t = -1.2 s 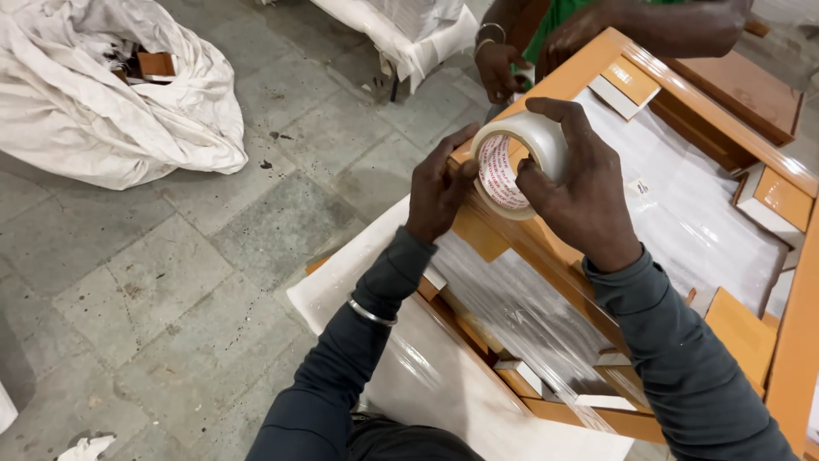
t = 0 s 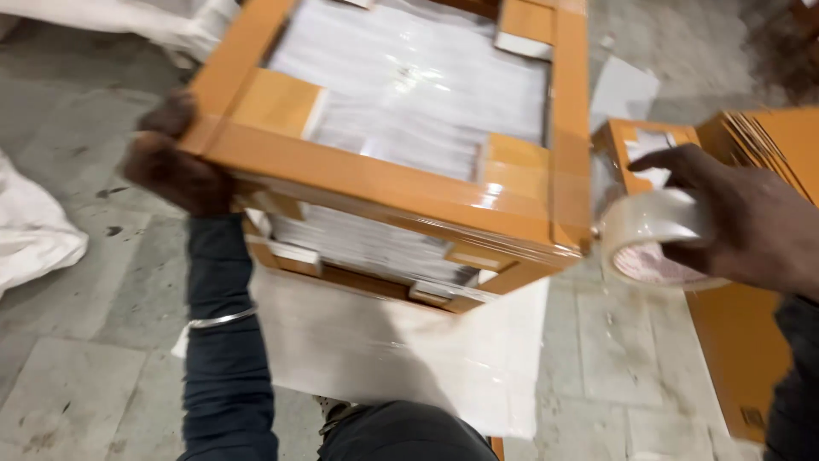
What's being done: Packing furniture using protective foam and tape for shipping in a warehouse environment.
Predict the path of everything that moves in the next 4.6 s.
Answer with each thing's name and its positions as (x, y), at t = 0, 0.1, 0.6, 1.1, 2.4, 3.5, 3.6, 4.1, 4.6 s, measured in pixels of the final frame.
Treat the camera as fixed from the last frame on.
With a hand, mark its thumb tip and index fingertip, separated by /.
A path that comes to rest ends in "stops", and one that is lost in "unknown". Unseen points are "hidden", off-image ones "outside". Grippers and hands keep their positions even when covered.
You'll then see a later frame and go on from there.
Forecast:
roll of clear packing tape: (655, 238) (645, 226) (613, 268) (572, 291) hidden (569, 259) (562, 258) (502, 351) (441, 339)
left hand: (153, 138)/(191, 117) (137, 134)/(189, 103) (130, 117)/(186, 111) (321, 169)/(261, 123) (515, 311)/(511, 304) (478, 346)/(475, 338) (473, 364)/(471, 353) (469, 358)/(469, 350) (438, 347)/(452, 326)
right hand: (644, 249)/(632, 163) (633, 251)/(632, 167) (637, 270)/(676, 259) (570, 289)/(601, 268) (511, 304)/(508, 279) (588, 253)/(577, 247) (571, 252)/(566, 246) (500, 344)/(496, 340) (455, 343)/(452, 337)

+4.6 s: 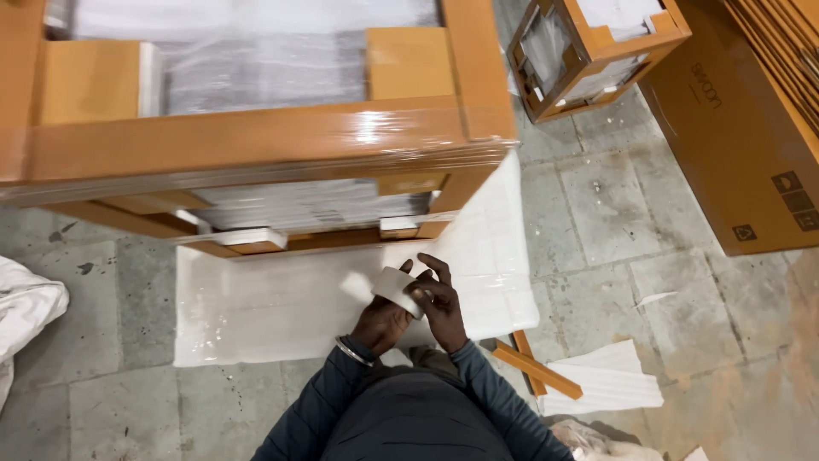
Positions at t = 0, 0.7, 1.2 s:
roll of clear packing tape: (399, 291) (344, 332) (294, 439)
left hand: (399, 299)/(410, 272) (358, 344)/(354, 306) (309, 365)/(311, 342)
right hand: (412, 292)/(408, 287) (381, 327)/(366, 312) (316, 430)/(315, 401)

